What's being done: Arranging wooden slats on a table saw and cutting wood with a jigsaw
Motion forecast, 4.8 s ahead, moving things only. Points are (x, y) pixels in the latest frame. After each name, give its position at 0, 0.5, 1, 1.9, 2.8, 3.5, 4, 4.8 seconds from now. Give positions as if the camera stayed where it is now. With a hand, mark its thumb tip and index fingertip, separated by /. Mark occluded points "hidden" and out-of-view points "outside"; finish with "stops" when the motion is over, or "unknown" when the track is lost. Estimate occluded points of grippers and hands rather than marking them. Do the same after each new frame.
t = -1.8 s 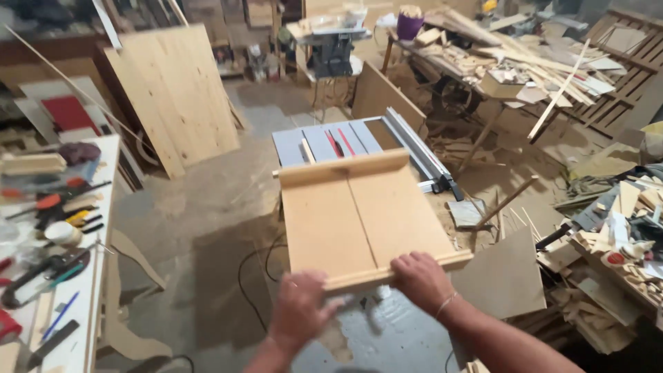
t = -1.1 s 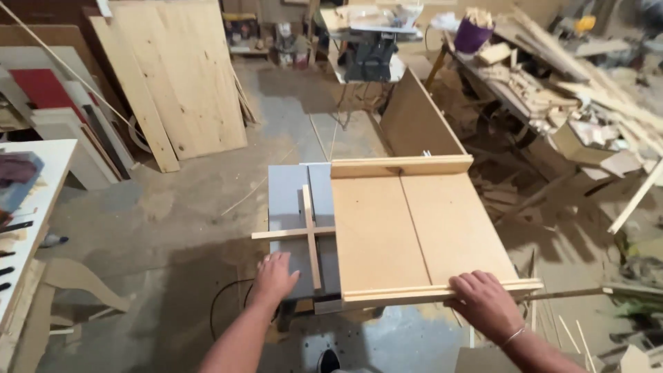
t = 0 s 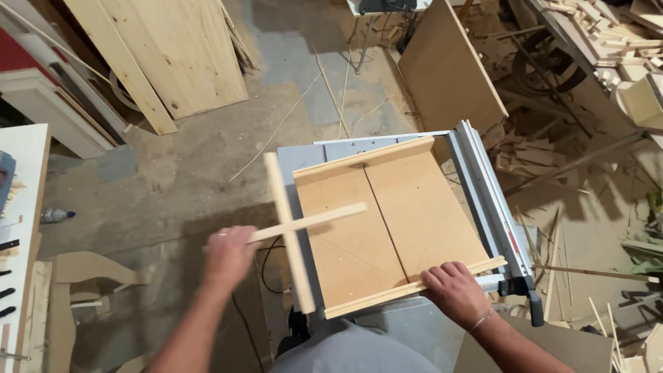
wooden crosscut sled: (385, 223) (375, 228) (374, 229) (373, 230) (372, 233) (375, 250) (374, 252) (382, 241)
wooden slat cross: (288, 227) (321, 229) (324, 231) (324, 230) (327, 233) (293, 251) (286, 302) (311, 312)
left hand: (259, 243)/(254, 235) (294, 248)/(290, 237) (296, 247)/(292, 237) (313, 242)/(314, 234) (313, 243)/(314, 237) (279, 267)/(276, 262) (295, 308)/(293, 314) (315, 323)/(318, 313)
right hand: (421, 291)/(427, 282) (410, 295)/(412, 288) (401, 295)/(404, 290) (399, 297)/(399, 291) (395, 301)/(395, 293) (398, 318)/(397, 313) (447, 308)/(428, 298) (424, 305)/(428, 298)

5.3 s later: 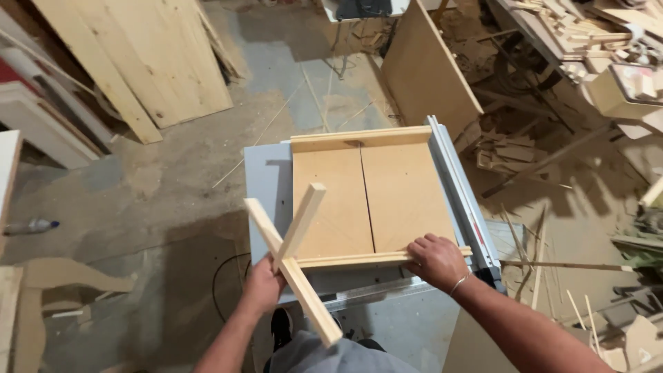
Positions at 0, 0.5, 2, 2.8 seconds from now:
wooden crosscut sled: (368, 199) (452, 196) outside outside
wooden slat cross: (285, 259) (259, 250) hidden hidden
left hand: (293, 266)/(290, 254) (256, 260)/(251, 260) (406, 343)/(413, 359) outside
right hand: (404, 265)/(413, 256) (485, 283)/(498, 278) outside outside

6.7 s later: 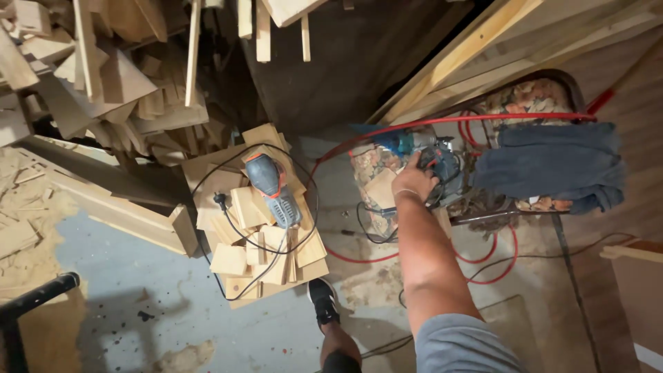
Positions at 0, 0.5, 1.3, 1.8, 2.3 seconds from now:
blue corded jigsaw: (440, 164) (463, 181) outside outside outside
right hand: (406, 170)/(421, 154) (459, 208)/(478, 183) outside outside unknown

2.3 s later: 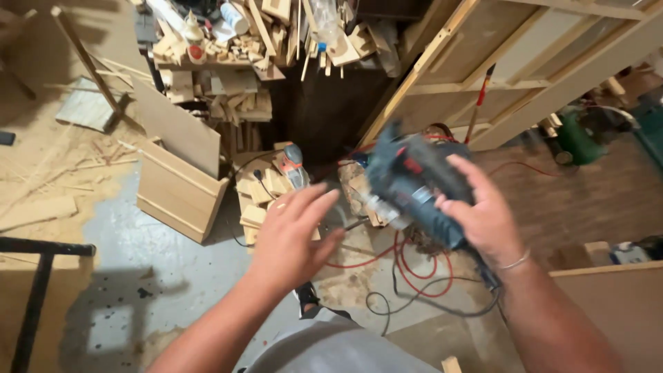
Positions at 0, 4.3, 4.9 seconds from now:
blue corded jigsaw: (420, 192) (226, 282) outside
black jigsaw plug and cable: hidden (309, 113) (138, 179)
left hand: (339, 233)/(337, 198) (215, 290)/(200, 290) outside
right hand: (442, 207)/(453, 157) (341, 147)/(334, 139) (150, 187)/(130, 187)

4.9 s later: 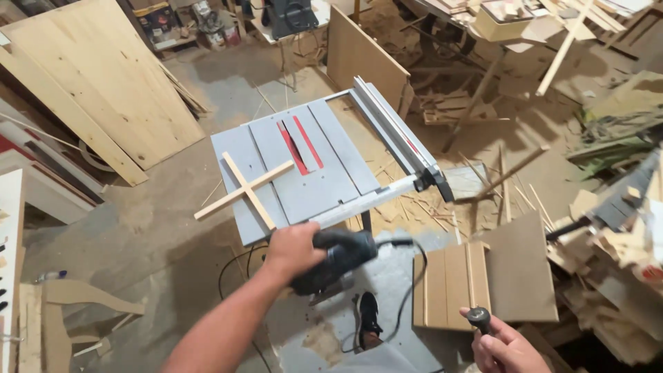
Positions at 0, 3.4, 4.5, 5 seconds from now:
blue corded jigsaw: (331, 259) (328, 178) stops
black jigsaw plug and cable: (479, 317) hidden (224, 270) (188, 314)
black extension cord with white socket: hidden (187, 280) (101, 347) (147, 341)
left hand: (321, 251)/(316, 240) (186, 286)/(180, 294) unknown

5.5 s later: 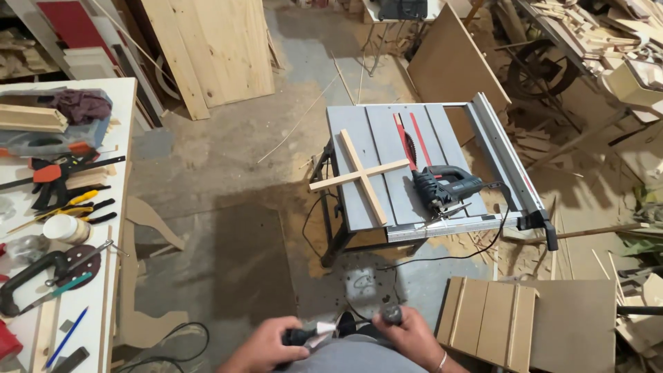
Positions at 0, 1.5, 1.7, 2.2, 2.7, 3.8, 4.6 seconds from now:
blue corded jigsaw: (445, 189) (445, 189) (445, 189) (445, 189) (445, 189) (445, 189) (459, 190)
black jigsaw plug and cable: (392, 314) (353, 321) (357, 327) (358, 322) (385, 288) (376, 208) (372, 211)
black extension cord with white socket: (311, 334) (335, 316) (337, 325) (339, 316) (368, 290) (360, 200) (359, 204)
left hand: (307, 353)/(301, 342) (344, 330)/(335, 309) (347, 333)/(338, 317) (351, 322)/(338, 310) (383, 301)/(360, 297) (372, 196)/(365, 199) (359, 177)/(365, 167)
right hand: (374, 318)/(386, 331) (345, 339)/(365, 321) (354, 349)/(366, 327) (347, 341)/(357, 319) (384, 299)/(374, 286) (438, 173)/(434, 172) (475, 170)/(472, 166)

